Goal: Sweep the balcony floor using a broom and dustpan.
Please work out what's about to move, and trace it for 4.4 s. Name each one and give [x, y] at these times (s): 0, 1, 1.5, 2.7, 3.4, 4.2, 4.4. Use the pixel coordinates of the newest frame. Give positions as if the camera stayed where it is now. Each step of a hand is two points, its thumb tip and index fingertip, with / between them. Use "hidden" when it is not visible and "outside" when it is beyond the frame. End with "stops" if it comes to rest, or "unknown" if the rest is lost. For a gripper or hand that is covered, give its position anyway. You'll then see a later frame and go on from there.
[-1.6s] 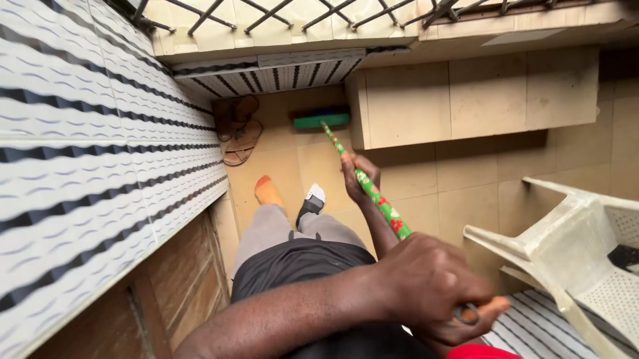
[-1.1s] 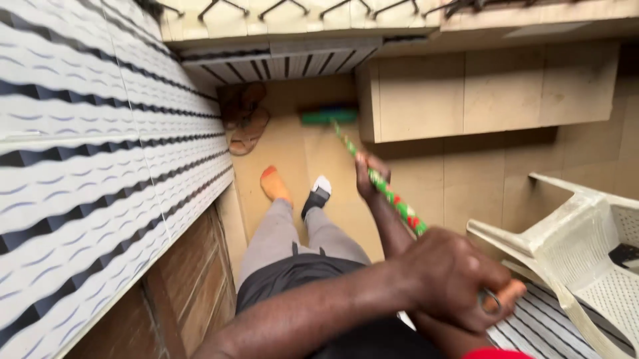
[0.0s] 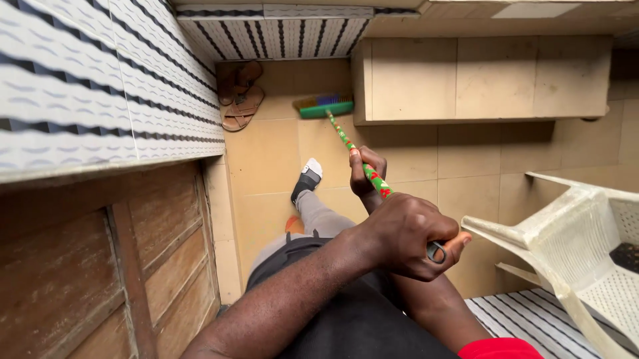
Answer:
green broom with floral handle: [367, 170] [380, 163] [396, 233] [376, 251] [375, 221] [378, 207] [383, 199]
left hand: [463, 244]/[429, 250] [440, 220]/[420, 234] [494, 323]/[463, 338] outside [461, 325]/[426, 319] [429, 258]/[409, 278] [413, 240]/[394, 260]
right hand: [355, 152]/[357, 167] [355, 142]/[361, 151] [372, 205]/[372, 214] [332, 210]/[340, 215] [334, 205]/[344, 208] [333, 188]/[347, 196] [346, 183]/[357, 191]

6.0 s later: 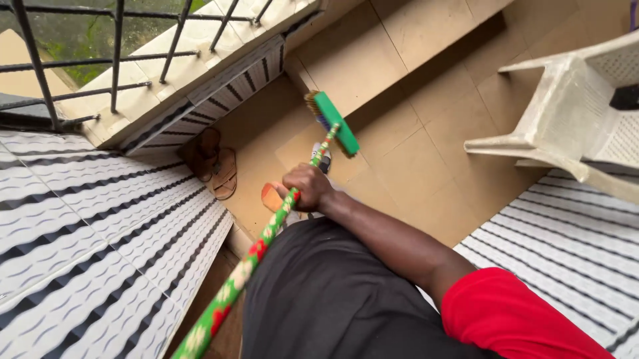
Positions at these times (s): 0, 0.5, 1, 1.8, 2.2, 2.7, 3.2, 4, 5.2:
green broom with floral handle: [293, 196] [315, 129] [276, 141] [271, 115] [326, 74] [359, 86] [418, 55] [393, 53] [311, 40]
right hand: [276, 188]/[299, 194] [312, 121]/[320, 127] [265, 131]/[278, 140] [265, 119]/[273, 120] [323, 70]/[333, 77] [341, 88]/[349, 96] [385, 61]/[407, 63] [385, 45]/[381, 44] [324, 46]/[320, 41]

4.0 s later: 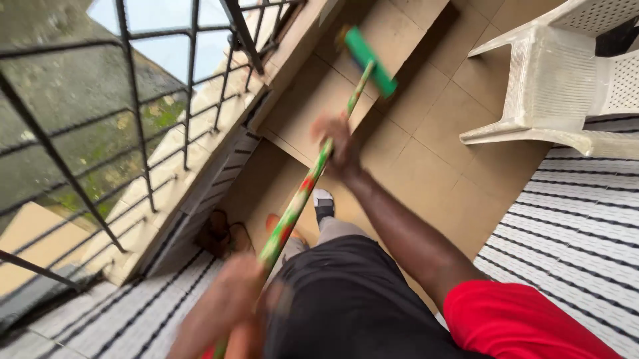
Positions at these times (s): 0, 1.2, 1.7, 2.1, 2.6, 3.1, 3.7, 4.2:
green broom with floral handle: [321, 160] [240, 194] [242, 288] [230, 270] [276, 267] [286, 285] [271, 265] [278, 278]
left hand: [274, 226]/[287, 229] outside unknown
right hand: [321, 134]/[317, 133] [268, 154]/[263, 152] [227, 293]/[225, 285] [212, 266]/[226, 262] [266, 245]/[276, 252] [260, 273]/[282, 267] [254, 262]/[271, 258] [272, 254]/[284, 267]

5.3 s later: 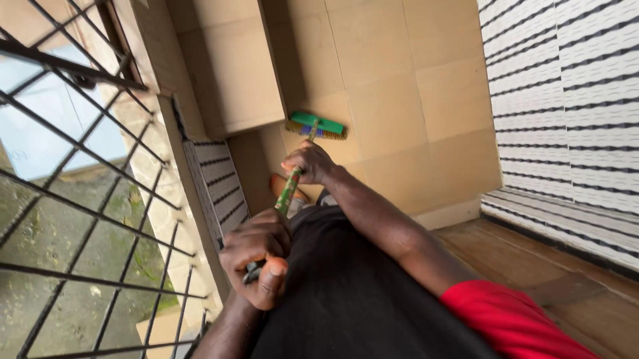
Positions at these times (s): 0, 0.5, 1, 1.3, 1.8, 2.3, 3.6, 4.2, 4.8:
green broom with floral handle: [295, 177] [334, 152] [383, 150] [392, 161] [356, 194] [351, 159] [372, 140] [439, 192] [509, 174]
left hand: [280, 262]/[277, 267] [347, 242]/[335, 262] [460, 293]/[414, 270] [408, 239]/[376, 189] [361, 217]/[338, 194] [351, 218]/[341, 196] [390, 206]/[376, 171] [483, 211]/[459, 203] [601, 279]/[598, 253]
right hand: [286, 171]/[299, 172] [312, 140]/[325, 142] [350, 148]/[352, 142] [349, 170]/[355, 168] [329, 194]/[337, 191] [321, 149]/[324, 144] [343, 126]/[348, 123] [410, 178]/[410, 176] [447, 137]/[450, 136]

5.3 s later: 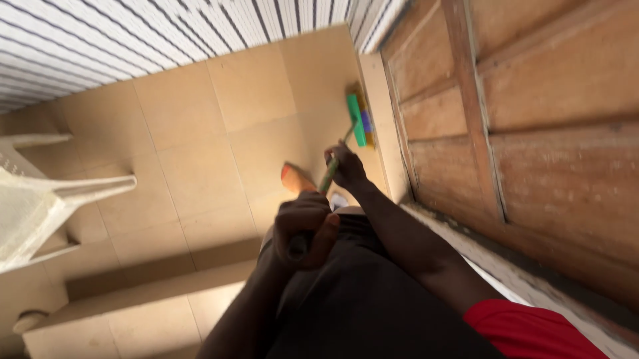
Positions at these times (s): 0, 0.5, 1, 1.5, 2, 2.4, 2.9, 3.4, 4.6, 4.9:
green broom with floral handle: [332, 166] [250, 154] [285, 91] [270, 92] [296, 24] [278, 4] outside outside outside [205, 4]
left hand: [335, 217]/[312, 237] [269, 167]/[232, 192] [254, 101]/[222, 122] [312, 55]/[280, 70] outside outside outside outside outside outside
right hand: [323, 153]/[326, 152] [250, 162]/[250, 161] [289, 110]/[291, 105] [259, 127]/[256, 125] [287, 72]/[290, 71] [285, 48]/[293, 50] [196, 41]/[202, 38] [273, 26]/[271, 11] [242, 49]/[235, 36] [249, 59]/[245, 50]

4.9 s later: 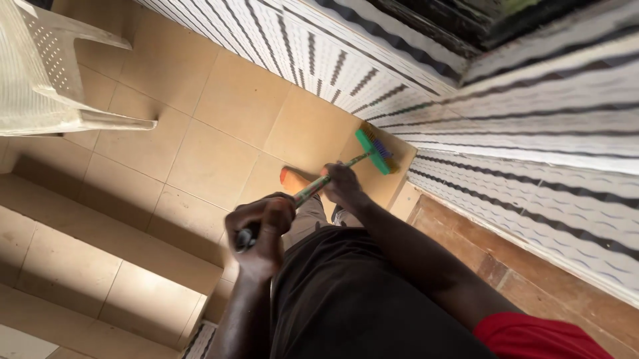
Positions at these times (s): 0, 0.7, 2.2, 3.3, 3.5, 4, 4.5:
green broom with floral handle: [323, 181] [190, 146] [251, 167] [164, 191] [173, 195] [260, 249] [280, 267]
left hand: [281, 202]/[277, 235] [87, 195]/[112, 236] [192, 229]/[151, 243] [196, 291]/[177, 306] [193, 270]/[195, 269] [306, 313]/[323, 303] outside/[273, 340]
right hand: [322, 181]/[324, 176] [219, 146]/[213, 142] [278, 176]/[276, 169] [199, 213]/[209, 198] [205, 215]/[214, 195] [299, 246]/[287, 223] [322, 234]/[315, 221]

